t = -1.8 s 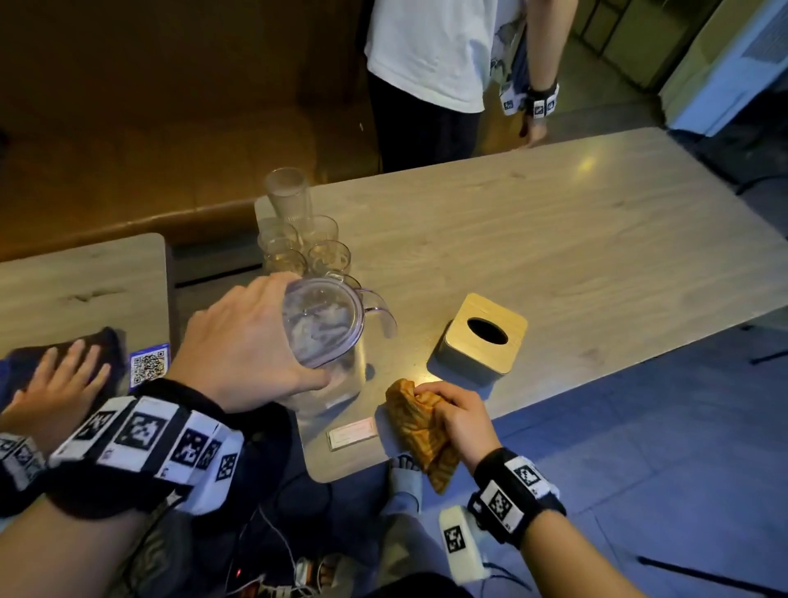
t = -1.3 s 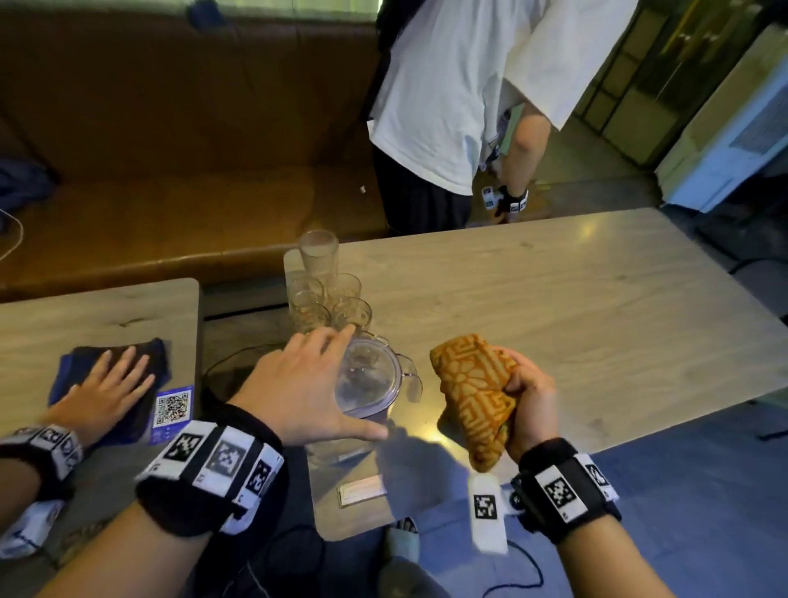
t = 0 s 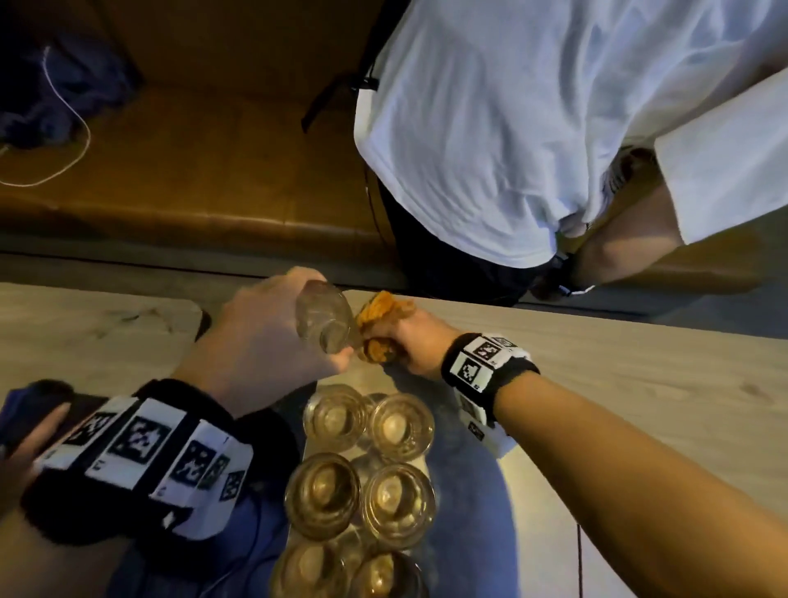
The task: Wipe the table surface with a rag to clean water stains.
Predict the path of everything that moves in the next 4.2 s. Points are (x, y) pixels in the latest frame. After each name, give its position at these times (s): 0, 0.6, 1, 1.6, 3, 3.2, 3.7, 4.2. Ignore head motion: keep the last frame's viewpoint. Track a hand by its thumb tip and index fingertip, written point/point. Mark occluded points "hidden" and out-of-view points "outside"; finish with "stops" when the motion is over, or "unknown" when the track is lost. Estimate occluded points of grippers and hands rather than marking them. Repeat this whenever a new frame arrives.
orange patterned rag: (379, 327) (363, 334) (396, 305) (339, 334) (464, 395) (465, 476) (526, 546) (616, 553)
tall ribbed glass: (326, 318) (295, 328) (331, 317) (260, 316) (364, 343) stops
left hand: (360, 358)/(331, 283) (335, 369)/(299, 287) (367, 365)/(342, 281) (306, 368)/(279, 277) (406, 407)/(370, 288) (395, 429)/(367, 290) unknown
right hand: (389, 360)/(364, 337) (392, 356)/(349, 338) (396, 324)/(379, 279) (363, 344)/(323, 323) (489, 433)/(464, 394) (497, 528)/(472, 489) (560, 575)/(519, 517) (668, 580)/(614, 518)

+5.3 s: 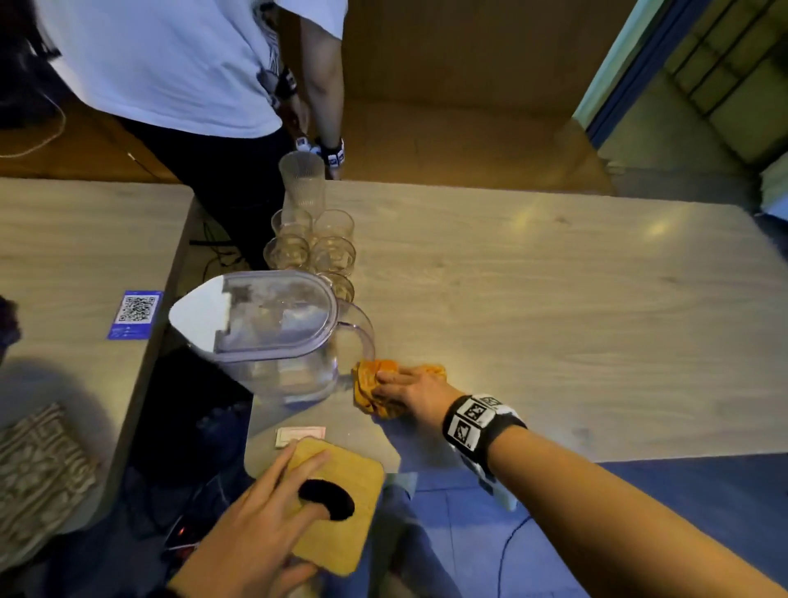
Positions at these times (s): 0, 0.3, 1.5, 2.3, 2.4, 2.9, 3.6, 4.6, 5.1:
orange patterned rag: (385, 386) (367, 475) (443, 444) (486, 303) (462, 327) (407, 473) (375, 394) (464, 482) (544, 373)
wooden tissue box: (327, 503) (285, 443) stops
left hand: (315, 580)/(323, 539) (283, 534)/(284, 483) (448, 470)/(442, 454) (415, 489)/(412, 459) (416, 500)/(415, 472) (399, 537)/(399, 516) (396, 529)/(394, 510) (499, 554)/(445, 424) (576, 377)/(522, 338)
right hand: (392, 415)/(376, 389) (402, 494)/(366, 470) (462, 462)/(469, 427) (474, 327)/(496, 300) (462, 351)/(471, 320) (413, 501)/(408, 448) (393, 422)/(366, 389) (458, 462)/(459, 428) (549, 362)/(528, 317)

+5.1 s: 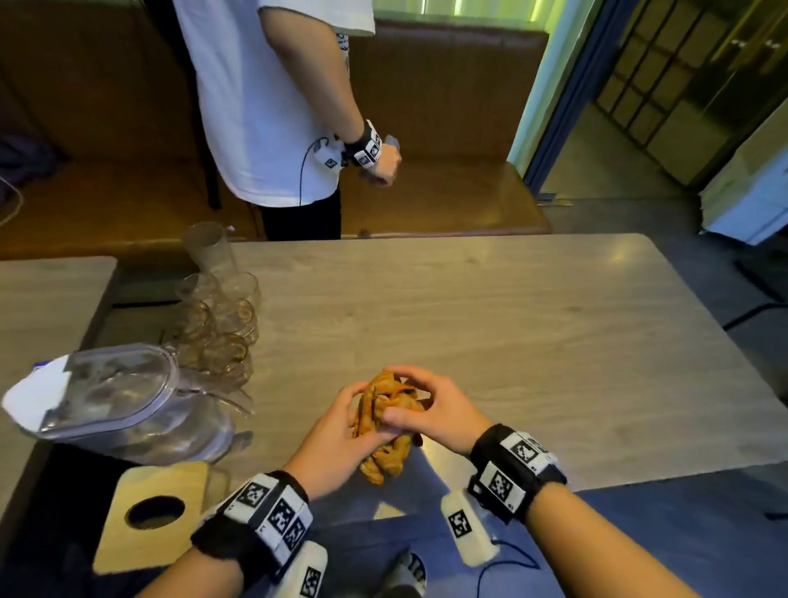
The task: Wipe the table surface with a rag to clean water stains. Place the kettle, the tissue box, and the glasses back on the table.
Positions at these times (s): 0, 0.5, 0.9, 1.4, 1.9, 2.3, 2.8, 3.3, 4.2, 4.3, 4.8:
orange patterned rag: (387, 423) (366, 344) (380, 323) (380, 336) (412, 248) (366, 276) (384, 311) (338, 242) (329, 258) stops
left hand: (402, 426)/(380, 388) (372, 348)/(352, 324) (328, 312)/(344, 320) (404, 284)/(406, 306) (341, 278)/(359, 319) (313, 274)/(360, 279) (371, 272)/(377, 288) (335, 232)/(306, 238) (343, 273)/(341, 248) (343, 278)/(342, 253) (230, 371)/(206, 292)
right hand: (379, 413)/(381, 368) (393, 313)/(387, 310) (456, 270)/(454, 264) (399, 324)/(383, 272) (401, 235)/(418, 237) (388, 246)/(380, 249) (408, 274)/(391, 291) (344, 242)/(348, 234) (342, 276)/(339, 246) (340, 286)/(335, 253) (229, 376)/(210, 307)

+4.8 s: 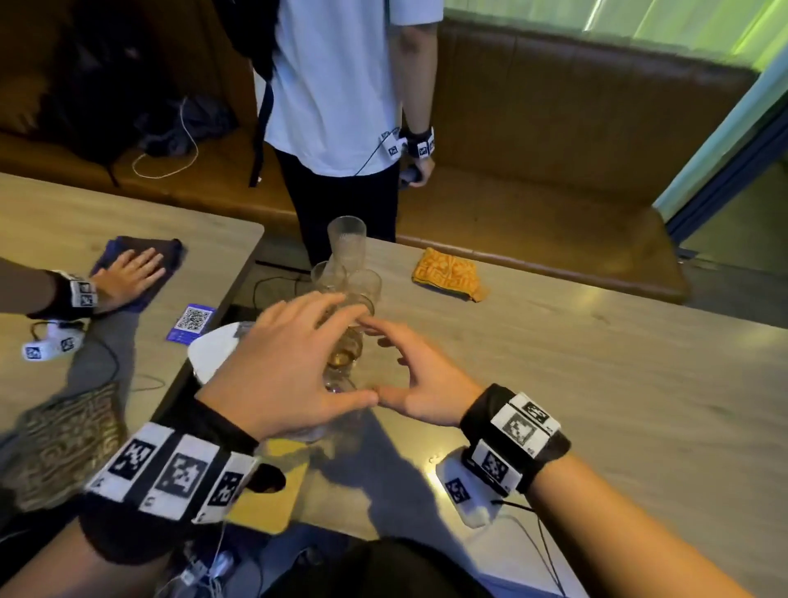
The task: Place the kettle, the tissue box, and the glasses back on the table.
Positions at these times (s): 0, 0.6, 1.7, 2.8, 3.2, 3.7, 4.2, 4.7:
clear plastic kettle with white spout: (228, 358) (286, 373) (598, 393) (671, 336) (680, 339) (645, 333) (654, 331) (647, 331)
left hand: (387, 395)/(371, 303) (253, 423)/(284, 323) (590, 426)/(621, 343) (695, 373)/(684, 334) (701, 413)/(667, 308) (624, 334)/(669, 274) (680, 344)/(673, 291) (595, 355)/(595, 312)
right hand: (367, 387)/(364, 314) (279, 419)/(305, 325) (602, 434)/(632, 352) (697, 365)/(737, 310) (716, 410)/(686, 359) (700, 357)/(709, 315) (696, 351)/(722, 297) (639, 359)/(645, 327)

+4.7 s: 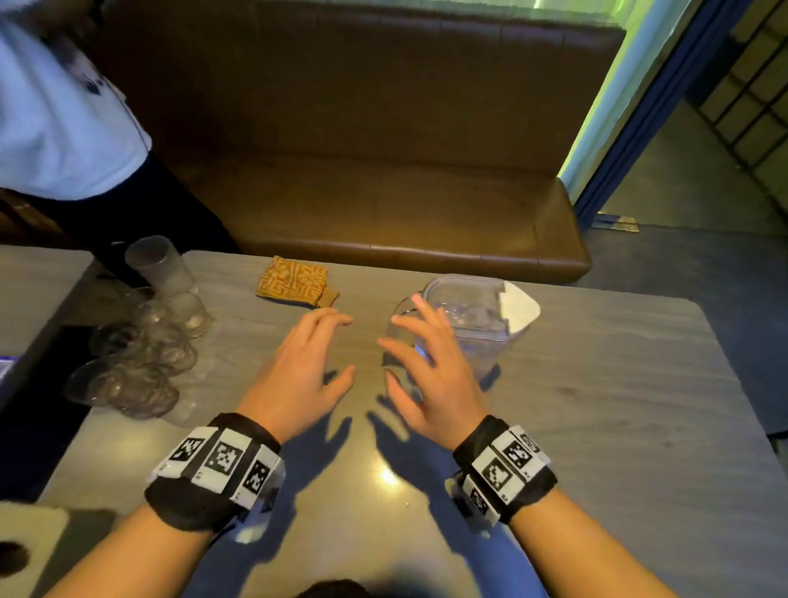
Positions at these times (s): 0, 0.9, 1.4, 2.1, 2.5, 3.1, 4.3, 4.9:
small drinking glass: (142, 392) (135, 387) (177, 395) (525, 389) (514, 375) stops
small drinking glass: (96, 383) (58, 374) (61, 380) (468, 410) (523, 409) (575, 382) (556, 378) (556, 378)
left hand: (357, 370)/(356, 321) (109, 410)/(86, 364) (117, 409)/(92, 364) (476, 446)/(468, 377) (524, 437)/(513, 384) (516, 399)/(512, 377) (202, 387)/(200, 366) (127, 365)/(83, 319)
right hand: (392, 371)/(387, 337) (101, 406)/(145, 375) (137, 421)/(182, 390) (505, 406)/(541, 391) (520, 408)/(540, 364) (551, 399)/(577, 367) (248, 396)/(266, 376) (130, 357)/(165, 333)

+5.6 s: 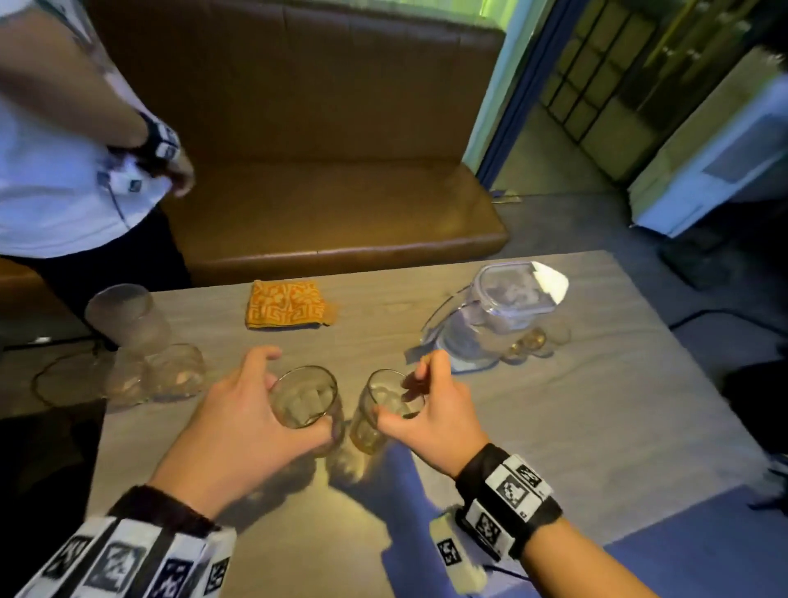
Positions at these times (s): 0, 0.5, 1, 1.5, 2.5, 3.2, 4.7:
small drinking glass: (307, 404) (599, 378) (554, 379) (540, 372) (529, 375) stops
small drinking glass: (383, 404) (614, 384) (579, 374) (569, 363) hidden hidden (594, 366)
small drinking glass: (126, 376) (126, 376) (126, 376) (126, 376) (126, 376) (127, 370) (572, 425)
small drinking glass: (175, 371) (175, 371) (175, 371) (175, 371) (175, 371) (234, 386) (585, 409)
left hand: (334, 427)/(284, 346) (617, 406)/(572, 336) (576, 399)/(539, 358) (560, 386)/(528, 342) (260, 432)/(248, 414) (162, 380)/(91, 357) (591, 444)/(552, 393)
right hand: (370, 415)/(416, 384) (610, 393)/(649, 380) (583, 387)/(602, 365) (574, 377)/(587, 353) (299, 407)/(300, 373) (202, 406)/(229, 368) (596, 428)/(610, 398)

